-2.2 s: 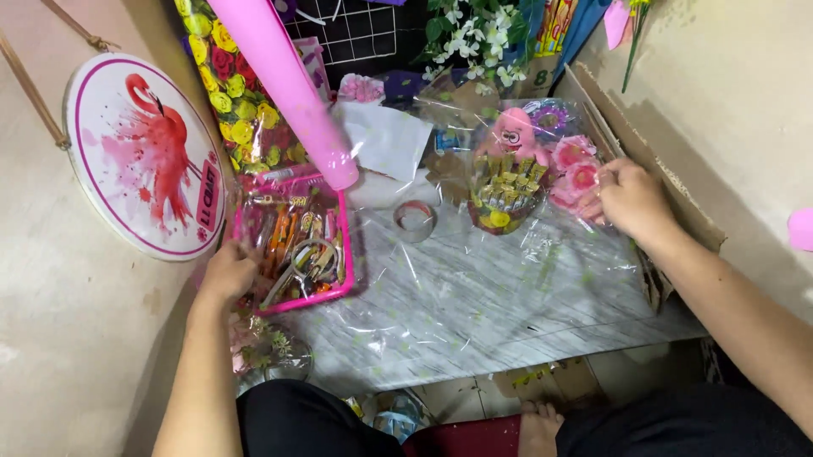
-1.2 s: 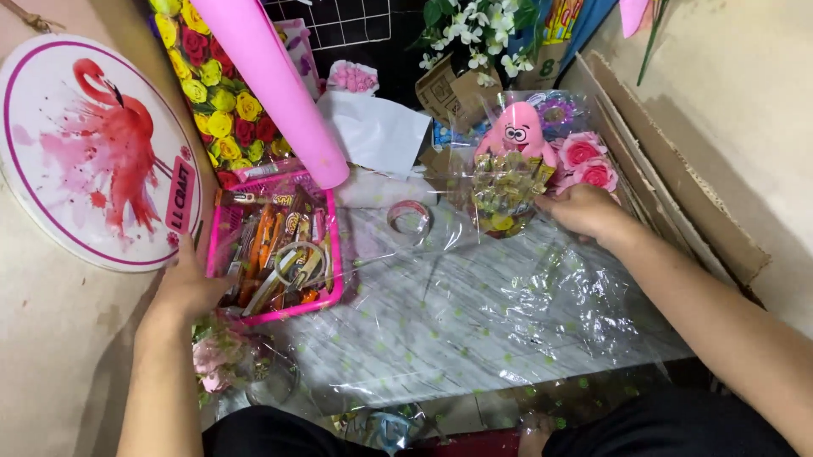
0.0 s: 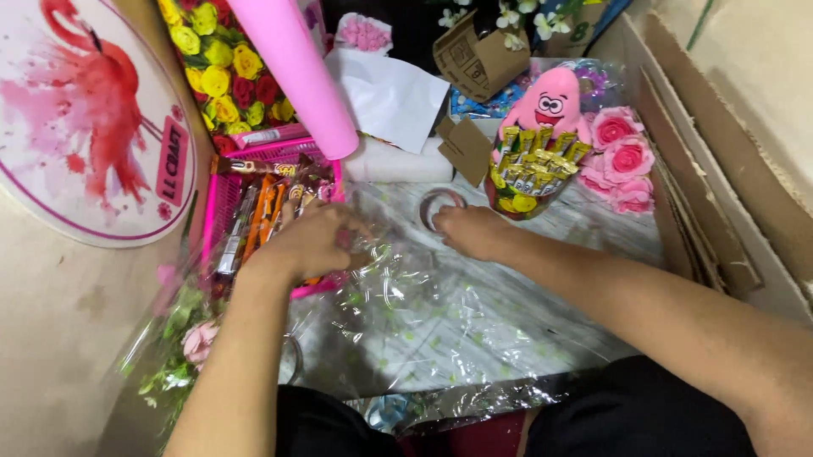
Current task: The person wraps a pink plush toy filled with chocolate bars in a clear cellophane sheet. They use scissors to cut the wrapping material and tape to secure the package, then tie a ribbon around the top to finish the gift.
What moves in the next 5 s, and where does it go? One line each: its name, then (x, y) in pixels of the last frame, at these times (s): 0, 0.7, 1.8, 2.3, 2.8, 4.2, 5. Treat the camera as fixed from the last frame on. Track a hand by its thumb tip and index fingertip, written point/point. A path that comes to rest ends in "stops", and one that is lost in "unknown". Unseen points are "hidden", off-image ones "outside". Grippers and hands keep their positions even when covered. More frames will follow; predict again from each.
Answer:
clear cellophane sheet with green dots: (368, 330) (422, 330) (447, 308) (444, 307) (439, 292) (495, 229) (482, 263)
tape roll with red and white core: (442, 209) (669, 233) (645, 242) stops
small strip of clear cellophane: hidden (569, 263) (565, 264) (601, 247) hidden hidden hidden
left hand: (349, 269)/(368, 245) (381, 266)/(371, 237) (394, 236)/(402, 219) (408, 222)/(414, 210) (385, 162)/(388, 159) (319, 233)/(294, 192) (259, 237)/(223, 234)
right hand: (448, 243)/(441, 232) (648, 259)/(641, 251) (598, 257)/(575, 245) (607, 287)/(614, 277) (519, 199)/(515, 194) (712, 121)/(693, 102) (708, 157)/(723, 82)

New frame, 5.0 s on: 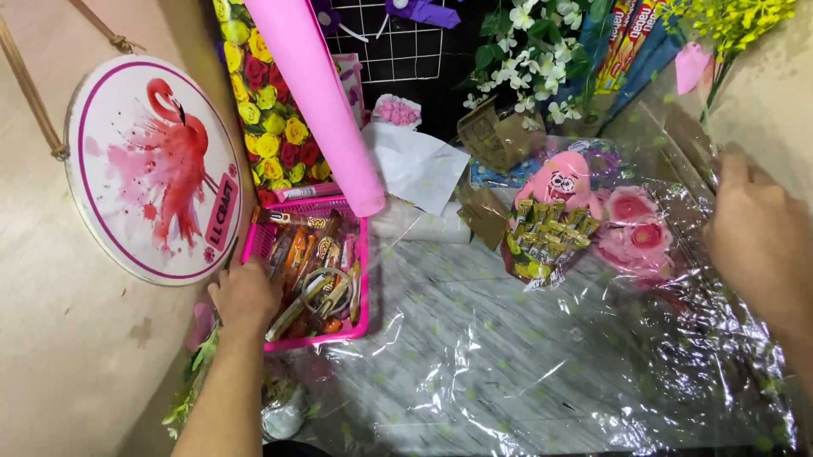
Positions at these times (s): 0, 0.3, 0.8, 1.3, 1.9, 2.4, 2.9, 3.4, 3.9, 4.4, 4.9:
clear cellophane sheet with green dots: (495, 317) (496, 318) (466, 312) (471, 305) (433, 339) (443, 335) (453, 340) (466, 340) (461, 333) (470, 327) (479, 333)
pink plush toy in floral cup of chocolate bars: (553, 220) (553, 220) (553, 220) (553, 220) (553, 220) (551, 216) (596, 199) (634, 126) (603, 96) (594, 80) (518, 219)
left hand: (290, 275)/(258, 270) (281, 261)/(275, 271) (180, 211)/(188, 213) (264, 203)/(212, 161) (406, 280)/(419, 219) (392, 293)/(405, 230) (419, 357)/(423, 331) (421, 372)/(442, 319) (459, 350)/(473, 306) (467, 353)/(483, 305) (483, 343)/(498, 308)
right hand: (716, 233)/(723, 167) (723, 236)/(733, 163) (761, 221)/(752, 163) (667, 201)/(674, 184) (594, 248)/(599, 257) (574, 248)/(571, 248) (620, 236)/(623, 232) (670, 169)/(648, 166) (669, 158)/(631, 148) (690, 111)/(628, 127) (551, 250)/(539, 246)

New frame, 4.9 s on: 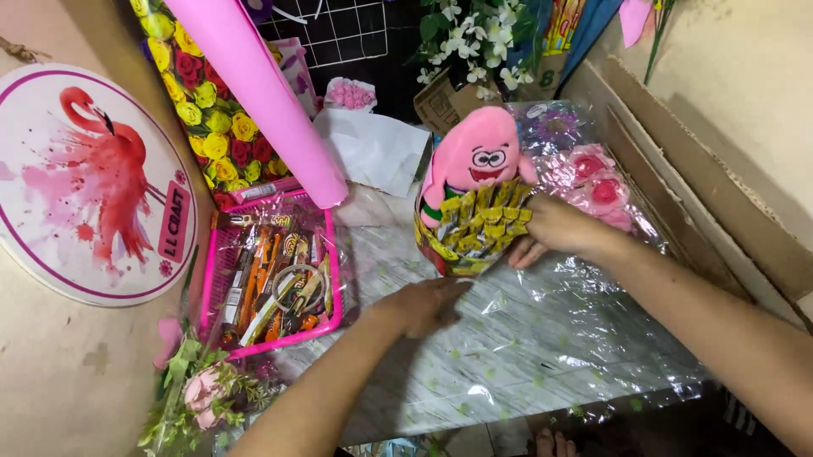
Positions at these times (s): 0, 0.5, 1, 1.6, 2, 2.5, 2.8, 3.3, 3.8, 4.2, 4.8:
clear cellophane sheet with green dots: (451, 311) (436, 319) (413, 336) (395, 335) (399, 336) (403, 330) (401, 332) (398, 335) (404, 336) (407, 333) (407, 316)
pink plush toy in floral cup of chocolate bars: (475, 194) (471, 228) (485, 241) (497, 232) (497, 231) (413, 259) (413, 247) stops
left hand: (455, 320)/(468, 284) (258, 259)/(212, 235) (182, 252)/(192, 251) (79, 297)/(61, 241) (96, 271)/(72, 227) (98, 271)/(93, 242) (107, 263)/(109, 240) (162, 264)/(128, 228) (125, 272)/(123, 250) (148, 237)/(145, 220) (154, 166)/(190, 138)
right hand: (511, 221)/(501, 218) (502, 240)/(500, 251) (516, 253)/(503, 251) (522, 245)/(510, 259) (526, 244)/(515, 257) (451, 262)/(444, 260) (453, 256)/(445, 261) (475, 240)/(484, 253) (566, 237)/(604, 217) (562, 230)/(567, 197) (532, 183)/(525, 148)

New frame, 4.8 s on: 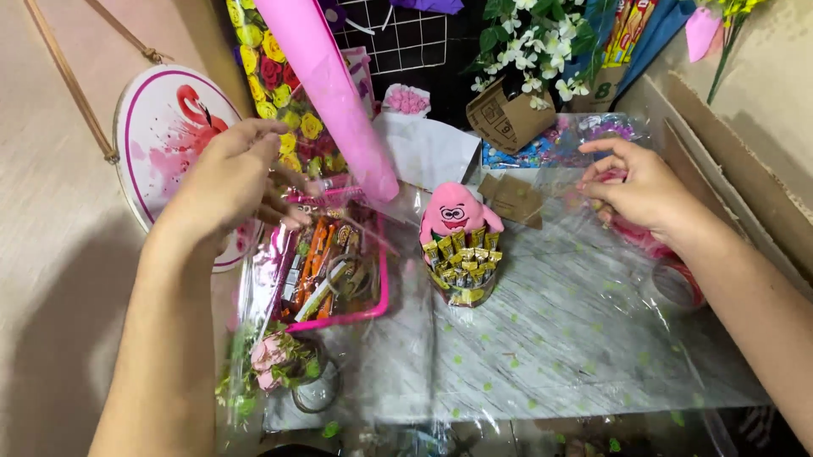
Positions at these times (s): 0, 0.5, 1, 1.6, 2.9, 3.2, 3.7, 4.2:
clear cellophane sheet with green dots: (457, 298) (510, 280) (517, 286) (490, 287) (491, 288) (493, 291) (505, 292) (498, 296)
white and gold chocolate bars: hidden hidden hidden hidden (377, 245) (374, 244) (354, 187) (486, 156)
left hand: (267, 149)/(290, 129) (398, 142)/(417, 129) (379, 234)/(379, 230) (369, 268)/(364, 239) (369, 276)/(362, 268) (369, 278)/(364, 273) (366, 205)/(370, 213) (503, 180)/(506, 179)
right hand: (583, 188)/(578, 154) (529, 186)/(504, 170) (492, 175)/(508, 180) (495, 227)/(494, 198) (509, 231)/(509, 208) (501, 235)/(497, 201) (504, 226)/(504, 187) (487, 199)/(486, 178)

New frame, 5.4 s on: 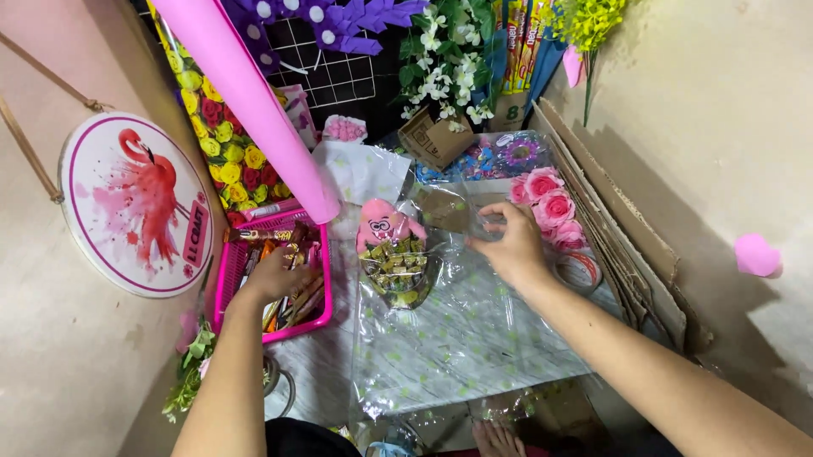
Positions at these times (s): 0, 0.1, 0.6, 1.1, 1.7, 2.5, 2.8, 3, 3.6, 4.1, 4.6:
clear cellophane sheet with green dots: (438, 292) (437, 296) (462, 302) (441, 318) (395, 314) (415, 310) (420, 311) (418, 310) (406, 302) (379, 321) (381, 321)
left hand: (311, 268)/(292, 254) (317, 243)/(307, 239) (525, 250)/(474, 245) (484, 289)/(459, 270) (409, 280)/(403, 256) (406, 222)/(390, 233) (331, 231)/(319, 224) (308, 236)/(305, 208) (242, 239)/(217, 237) (302, 237)/(285, 212) (321, 292)/(322, 277)
right hand: (467, 243)/(482, 214) (469, 245)/(484, 217) (511, 248)/(529, 259) (483, 305)/(499, 264) (431, 216)/(453, 235) (482, 242)/(471, 233) (496, 231)/(486, 225) (502, 231)/(491, 223) (508, 215)/(516, 197) (445, 257)/(455, 262) (418, 267)/(427, 273)

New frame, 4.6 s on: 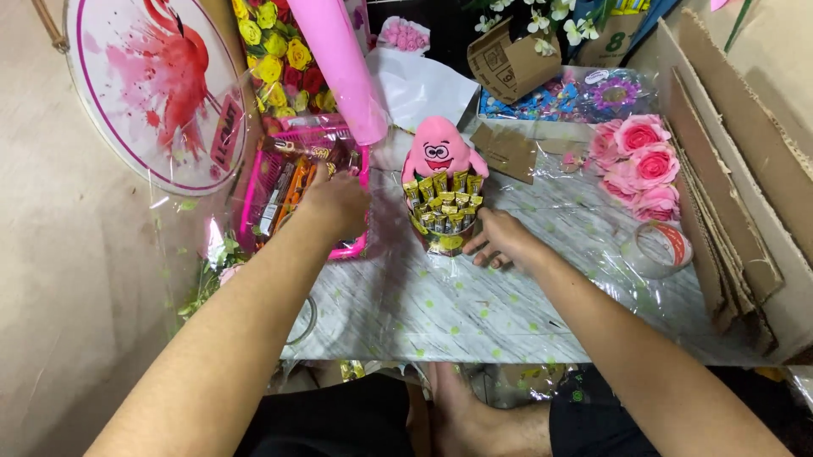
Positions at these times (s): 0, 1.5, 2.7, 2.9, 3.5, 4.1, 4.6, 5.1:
clear cellophane sheet with green dots: (419, 267) (433, 271) (436, 273) (437, 272) (448, 267) (455, 272) (453, 289) (437, 270)
pink plush toy in floral cup of chocolate bars: (443, 188) (451, 227) stops
left hand: (358, 224)/(361, 207) (272, 156)/(232, 130) (242, 159)/(231, 174) (229, 104)/(226, 135) outside/(230, 43) outside/(233, 35) (173, 65)/(233, 65) (281, 158)/(275, 111)
right hand: (476, 213)/(481, 222) (548, 257)/(555, 254) (598, 269)/(638, 234) (612, 269)/(644, 238) (606, 234)/(601, 205) (603, 194)/(587, 169) (593, 356)/(697, 317) (563, 274)/(549, 255)

